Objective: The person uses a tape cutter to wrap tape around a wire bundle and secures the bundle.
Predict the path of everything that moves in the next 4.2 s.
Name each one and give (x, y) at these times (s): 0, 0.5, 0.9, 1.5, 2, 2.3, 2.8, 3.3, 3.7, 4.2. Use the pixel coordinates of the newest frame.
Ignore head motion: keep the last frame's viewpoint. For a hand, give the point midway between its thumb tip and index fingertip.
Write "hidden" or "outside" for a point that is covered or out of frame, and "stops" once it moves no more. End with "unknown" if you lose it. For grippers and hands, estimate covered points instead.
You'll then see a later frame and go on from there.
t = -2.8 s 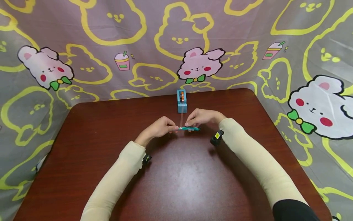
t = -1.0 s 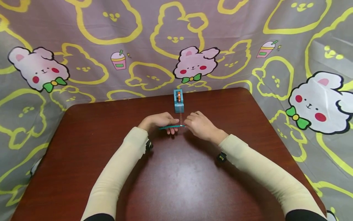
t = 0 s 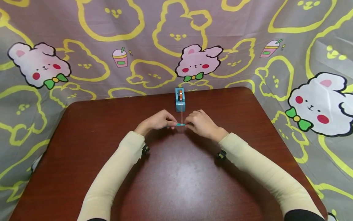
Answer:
right hand: (185, 126) (183, 124) (184, 126) (186, 125) (186, 123) (186, 122) (187, 123) (186, 121) (187, 117) (187, 122)

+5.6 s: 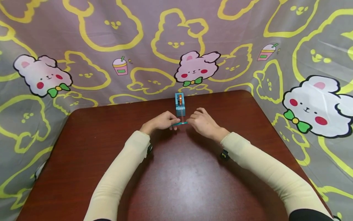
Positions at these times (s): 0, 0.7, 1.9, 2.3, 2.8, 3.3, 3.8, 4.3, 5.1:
teal wire bundle: (180, 123) (183, 123) (184, 122) (182, 122) (181, 120) (180, 121) (182, 118) stops
right hand: (189, 123) (188, 124) (186, 123) (186, 122) (186, 121) (186, 121) (185, 119) (186, 111) (185, 118)

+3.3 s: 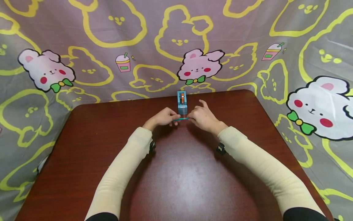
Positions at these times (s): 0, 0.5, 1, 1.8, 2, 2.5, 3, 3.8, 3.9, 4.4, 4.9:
right hand: (188, 120) (187, 118) (188, 109) (187, 117) (188, 116) (187, 116) (189, 116) (186, 112) stops

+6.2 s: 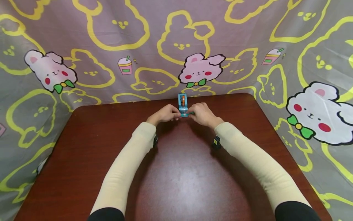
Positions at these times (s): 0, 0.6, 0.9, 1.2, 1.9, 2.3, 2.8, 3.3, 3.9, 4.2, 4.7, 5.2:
left hand: (180, 116) (180, 113) (180, 113) (180, 113) (176, 113) (177, 114) (176, 112) (176, 112) (176, 111) (176, 110) (181, 110) (181, 111)

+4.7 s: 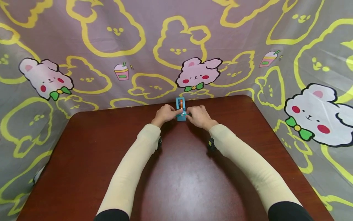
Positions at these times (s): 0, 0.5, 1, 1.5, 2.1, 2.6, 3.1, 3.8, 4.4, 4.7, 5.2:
teal wire bundle: (182, 115) (181, 117) (179, 117) (179, 117) (177, 120) (178, 122) (179, 123) (176, 122) (178, 123) (181, 124) (181, 123)
left hand: (179, 114) (179, 115) (180, 115) (180, 115) (181, 114) (179, 116) (175, 123) (172, 123) stops
right hand: (186, 115) (184, 117) (185, 119) (185, 119) (185, 123) (187, 124) (185, 125) (182, 123) (182, 126) (190, 129) (192, 121)

